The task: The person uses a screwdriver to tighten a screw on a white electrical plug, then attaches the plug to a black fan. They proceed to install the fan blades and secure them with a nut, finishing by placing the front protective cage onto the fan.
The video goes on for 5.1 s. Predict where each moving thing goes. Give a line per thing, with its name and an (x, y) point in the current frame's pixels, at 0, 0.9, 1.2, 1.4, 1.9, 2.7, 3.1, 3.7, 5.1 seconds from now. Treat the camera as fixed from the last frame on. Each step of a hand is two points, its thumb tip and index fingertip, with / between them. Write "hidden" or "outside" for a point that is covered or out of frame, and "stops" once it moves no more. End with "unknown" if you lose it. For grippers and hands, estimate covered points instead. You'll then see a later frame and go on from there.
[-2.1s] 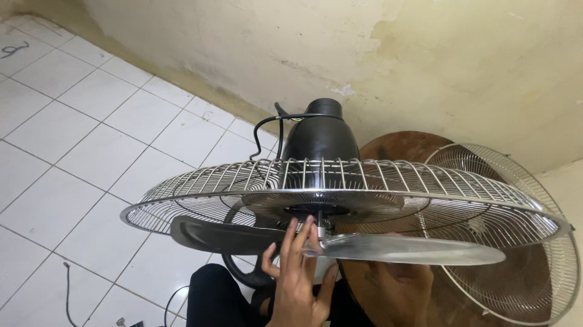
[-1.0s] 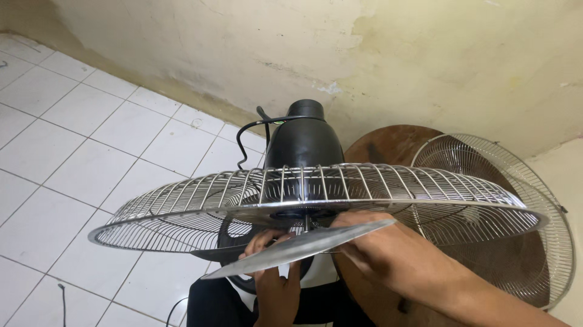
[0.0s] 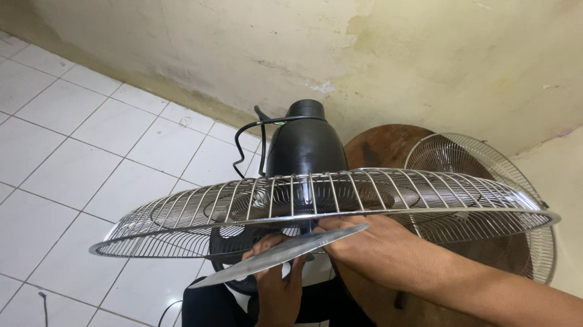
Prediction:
right hand: (339, 247)/(317, 235) (328, 249)/(310, 244) (329, 247)/(317, 242) (331, 247)/(313, 241) (331, 245)/(318, 242) (327, 242)/(322, 242) (334, 242)/(316, 244) (336, 241)/(322, 230) (329, 243)/(318, 243)

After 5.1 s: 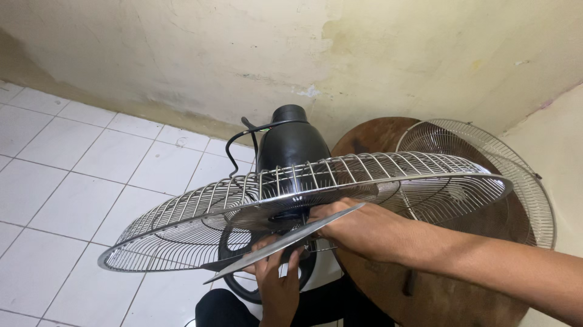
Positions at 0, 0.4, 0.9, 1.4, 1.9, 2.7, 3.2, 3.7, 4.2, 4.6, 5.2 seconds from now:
right hand: (324, 233)/(314, 235) (324, 237)/(321, 236) (323, 236)/(317, 234) (316, 233)/(309, 228) (310, 229)/(312, 225) (298, 226)/(309, 224) (295, 227)/(305, 226) (296, 222)/(304, 225) (303, 225)/(308, 219) (300, 230)/(303, 220) (305, 235)/(309, 218)

